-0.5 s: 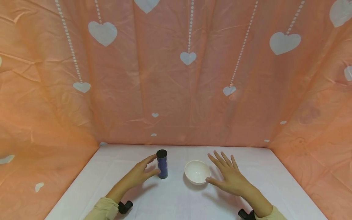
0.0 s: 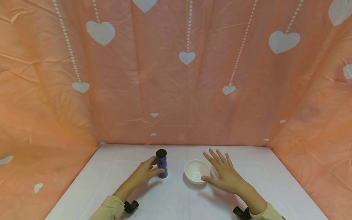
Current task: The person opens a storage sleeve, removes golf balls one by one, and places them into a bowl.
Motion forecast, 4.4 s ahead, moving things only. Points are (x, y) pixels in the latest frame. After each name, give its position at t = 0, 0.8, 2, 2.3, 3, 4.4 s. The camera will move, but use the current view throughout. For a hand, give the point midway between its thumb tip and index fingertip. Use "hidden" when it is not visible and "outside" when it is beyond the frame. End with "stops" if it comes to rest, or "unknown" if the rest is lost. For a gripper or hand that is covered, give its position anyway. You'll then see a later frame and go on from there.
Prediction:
clear plastic storage tube: (162, 166) (163, 167) (172, 171) (176, 175) (177, 176) (177, 177)
black tube cap: (161, 153) (166, 155) (182, 165) (187, 170) (189, 173) (191, 174)
blue golf ball: (162, 160) (165, 161) (178, 168) (181, 173) (183, 175) (185, 176)
blue golf ball: (162, 166) (163, 167) (171, 172) (174, 175) stops
blue golf ball: (163, 174) (161, 175) (165, 175) (168, 178) stops
left hand: (161, 164) (164, 163) (175, 172) (177, 176) (178, 178) (178, 178)
right hand: (200, 165) (193, 165) (189, 167) (188, 170) (187, 173) (188, 175)

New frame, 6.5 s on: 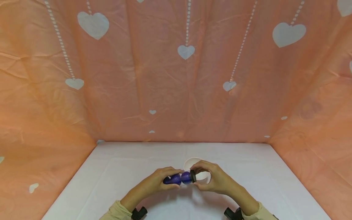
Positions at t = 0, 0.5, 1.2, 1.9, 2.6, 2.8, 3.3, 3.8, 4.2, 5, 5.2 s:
clear plastic storage tube: (178, 178) (178, 179) (174, 174) (171, 170) (169, 170) (169, 170) (170, 170) (170, 170) (170, 171) stops
black tube cap: (193, 177) (194, 176) (193, 174) (195, 183) (190, 195) (190, 197) (193, 201) (196, 200) (197, 201) (197, 204) (197, 204)
blue golf ball: (186, 178) (186, 178) (183, 173) (178, 170) (177, 169) (177, 169) (177, 169) (177, 169) (178, 169) stops
blue golf ball: (176, 179) (176, 179) (172, 174) (168, 171) stops
blue golf ball: (168, 180) (168, 181) (164, 176) (160, 173) stops
left hand: (180, 180) (180, 180) (176, 176) (172, 172) (171, 171) (172, 171) (172, 172) stops
right hand: (190, 177) (192, 178) (190, 175) (193, 185) (188, 196) (188, 198) (191, 201) (194, 200) (197, 202) (195, 192) (194, 185)

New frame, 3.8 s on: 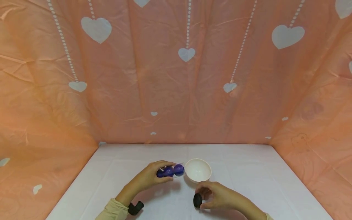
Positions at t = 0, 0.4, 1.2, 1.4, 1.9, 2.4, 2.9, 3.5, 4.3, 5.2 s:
blue golf ball: (161, 173) (161, 173) (162, 174) (162, 174) (163, 175) (163, 172) (165, 171) (164, 170) (165, 169) (165, 167)
right hand: (196, 201) (198, 203) (196, 193) (195, 186) (191, 174) (188, 171) stops

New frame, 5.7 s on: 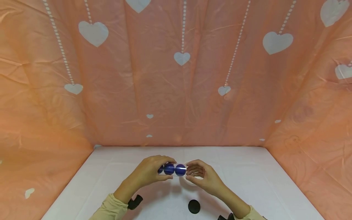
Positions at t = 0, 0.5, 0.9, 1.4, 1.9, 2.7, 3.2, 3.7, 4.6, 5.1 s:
blue golf ball: (180, 170) (186, 171) (186, 171) (187, 171) (188, 169) (196, 165) (197, 168) (196, 170) (193, 178) (193, 178)
blue golf ball: (169, 169) (175, 170) stops
right hand: (184, 172) (183, 172) (183, 172) (184, 172) (186, 170) (194, 167) (194, 170) (194, 172) (194, 170) (192, 168)

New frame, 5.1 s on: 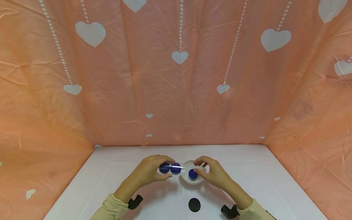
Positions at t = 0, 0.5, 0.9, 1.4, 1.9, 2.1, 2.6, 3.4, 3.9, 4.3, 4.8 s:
blue golf ball: (176, 169) (177, 168) (177, 168) (177, 168) (176, 168) (181, 169) (184, 170) (186, 170) (189, 168) (194, 166) (198, 166)
blue golf ball: (164, 167) (165, 167) (166, 167) (166, 166) (165, 167) (170, 168) stops
right hand: (192, 167) (187, 169) (184, 170) (184, 170) (182, 171) (181, 171) (182, 171) (184, 171) (187, 170) (192, 168) (197, 168)

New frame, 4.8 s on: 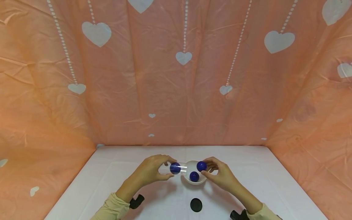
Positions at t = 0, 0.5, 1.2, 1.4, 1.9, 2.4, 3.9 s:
blue golf ball: (201, 166) (203, 167) (203, 168) (193, 170) stops
right hand: (199, 168) (201, 169) (201, 170) (202, 169) (199, 170) (194, 172) (188, 174)

